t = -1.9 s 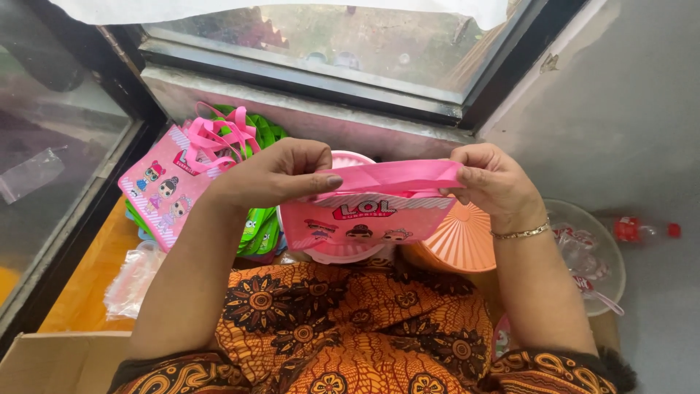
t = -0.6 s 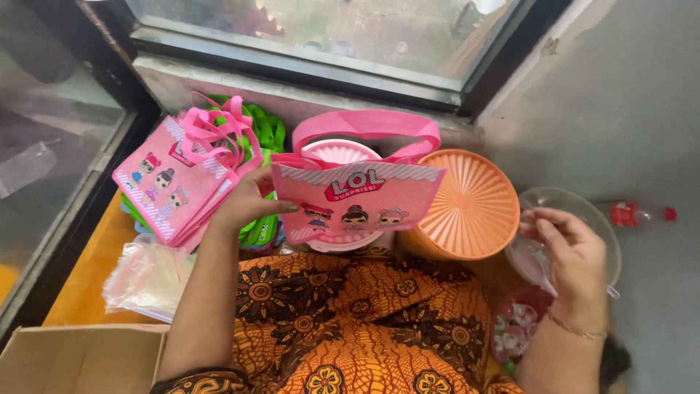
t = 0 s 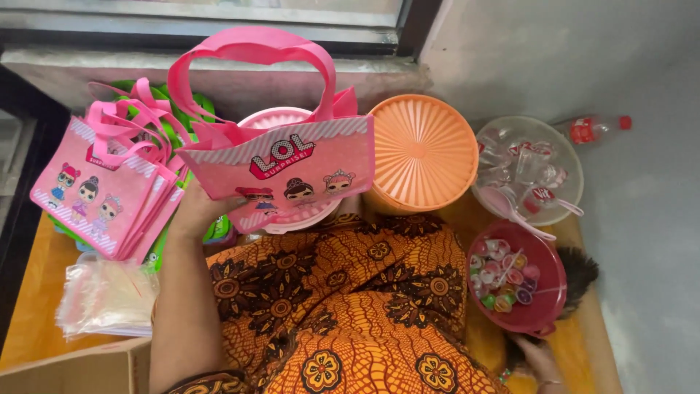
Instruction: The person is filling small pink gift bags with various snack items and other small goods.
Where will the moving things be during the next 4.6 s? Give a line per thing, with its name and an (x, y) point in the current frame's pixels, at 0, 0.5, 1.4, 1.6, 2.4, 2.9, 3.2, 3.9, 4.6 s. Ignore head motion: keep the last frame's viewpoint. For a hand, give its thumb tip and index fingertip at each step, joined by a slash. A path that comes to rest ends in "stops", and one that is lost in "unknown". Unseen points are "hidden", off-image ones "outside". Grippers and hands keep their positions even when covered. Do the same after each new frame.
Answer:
pink LOL gift bag: (284, 170) (293, 169) (236, 182) (253, 163) (257, 156) (261, 146) (213, 161) (208, 168) (246, 147)
dark feather duster: (567, 287) (620, 297) (243, 152) (233, 176) (196, 233) (240, 206) (249, 172) (304, 171) (208, 214)
left hand: (241, 203)/(234, 173) (238, 182)/(234, 165) (200, 186)/(223, 179) (189, 187)/(217, 175) (167, 173)/(194, 155) (227, 200)/(246, 193) (173, 190)/(203, 175) (150, 192)/(182, 172) (184, 172)/(190, 151)
right hand: (520, 336)/(523, 337) (598, 318)/(609, 325) (345, 231)/(327, 201) (350, 218)/(329, 188) (340, 239)/(312, 219) (354, 248)/(335, 221) (350, 247)/(331, 218) (362, 214)/(349, 186) (339, 240)/(321, 212)

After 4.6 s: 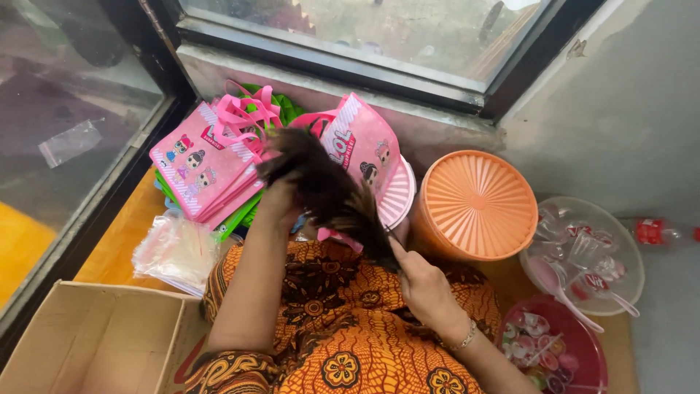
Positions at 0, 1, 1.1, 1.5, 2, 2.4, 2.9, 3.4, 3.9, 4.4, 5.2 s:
pink LOL gift bag: (355, 159) (348, 177) (349, 175) (351, 171) (366, 148) (360, 181) (361, 147) (352, 188) (338, 167) (316, 171) (218, 159)
dark feather duster: (334, 197) (416, 204) (418, 208) (432, 213) (457, 209) (407, 214) (316, 162) (381, 152) (370, 173) (364, 166) (338, 226)
left hand: (304, 164)/(312, 150) (347, 133)/(331, 139) (346, 133)/(341, 132) (347, 132)/(349, 130) (368, 124)/(363, 123) (371, 157)/(346, 122) (341, 178)/(331, 161) (345, 205)/(317, 155) (326, 170)/(334, 159) (276, 184)/(300, 169) (159, 196)/(177, 174)
right hand: (404, 262)/(396, 232) (432, 282)/(431, 255) (433, 286)/(432, 259) (445, 293)/(448, 267) (462, 294)/(467, 270) (423, 278)/(421, 257) (392, 263)/(375, 232) (416, 254)/(408, 230) (391, 253)/(388, 227) (391, 239)/(384, 214) (394, 276)/(382, 253)

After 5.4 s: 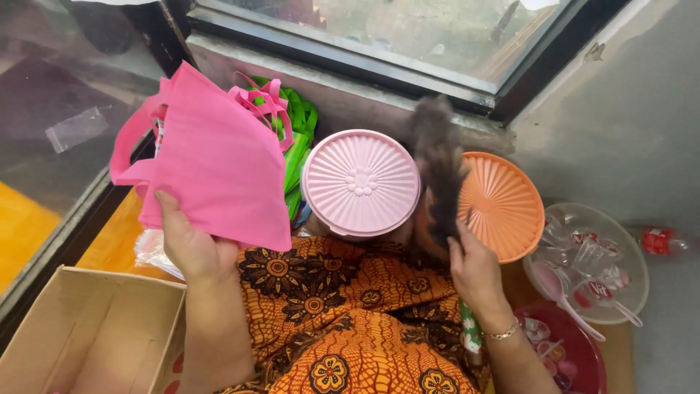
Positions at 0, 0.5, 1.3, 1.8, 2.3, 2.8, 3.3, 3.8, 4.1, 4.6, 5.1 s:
pink LOL gift bag: (217, 159) (292, 142) (346, 149) (333, 163) (332, 137) (330, 163) (327, 161) (330, 159) (325, 166) (326, 157) (323, 155)
dark feather duster: (440, 177) (472, 166) (395, 180) (362, 169) (322, 175) (349, 172) (375, 178) (394, 184) (360, 172) (400, 186) (416, 161)
left hand: (159, 191)/(175, 171) (240, 163)/(266, 149) (337, 176)/(340, 162) (320, 179)/(333, 164) (309, 177)/(335, 157) (308, 185)/(326, 165) (310, 177)/(319, 160) (319, 184)/(323, 170) (317, 182)/(324, 167) (302, 171)/(302, 162) (294, 170)/(294, 157)
right hand: (448, 242)/(452, 218) (445, 248)/(458, 218) (413, 288)/(410, 265) (410, 290)/(411, 263) (397, 297)/(392, 269) (410, 291)/(413, 266) (415, 286)/(418, 266) (420, 281)/(420, 262) (414, 287)/(414, 268) (430, 281)/(435, 261) (473, 254)/(476, 232)

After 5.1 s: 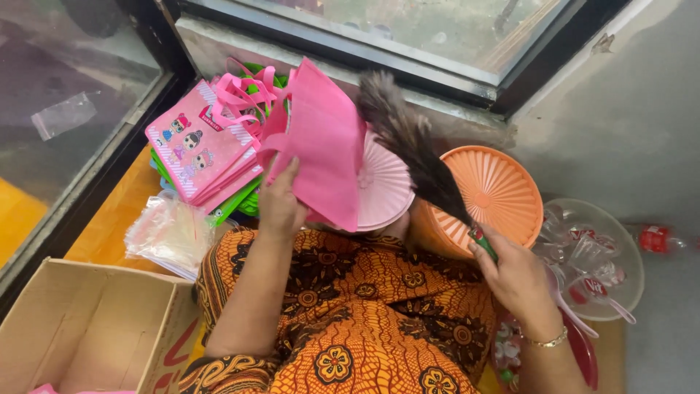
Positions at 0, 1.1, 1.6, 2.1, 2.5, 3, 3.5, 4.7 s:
pink LOL gift bag: (323, 144) (287, 173) (337, 159) (321, 144) (309, 158) (300, 167) (301, 253) outside
dark feather duster: (418, 153) (541, 167) outside outside stops
left hand: (293, 159)/(293, 145) (245, 179)/(249, 164) (276, 177)/(283, 161) (302, 166)/(301, 145) (342, 175)/(342, 156) (342, 226)/(324, 169) (307, 230)/(307, 220) outside
right hand: (473, 248)/(476, 226) (517, 310)/(525, 302) outside outside (442, 287)/(452, 265) (340, 207)/(335, 200) (370, 236)/(367, 217) (338, 296)/(333, 285)

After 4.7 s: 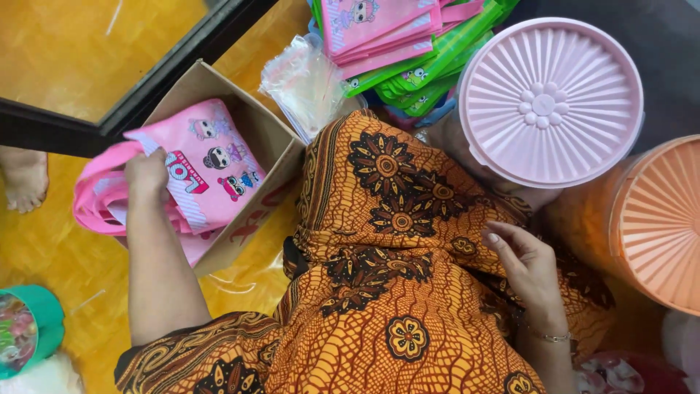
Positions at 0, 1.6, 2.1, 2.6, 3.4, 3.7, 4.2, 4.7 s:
left hand: (159, 153)/(163, 157) (258, 162)/(234, 156) (458, 183)/(463, 152) (465, 187)/(463, 169) (460, 119)/(451, 130) (426, 101)/(424, 110) (329, 72)/(320, 62) (308, 73)/(279, 44)
right hand: (493, 240)/(490, 225) (600, 305)/(606, 282) unknown

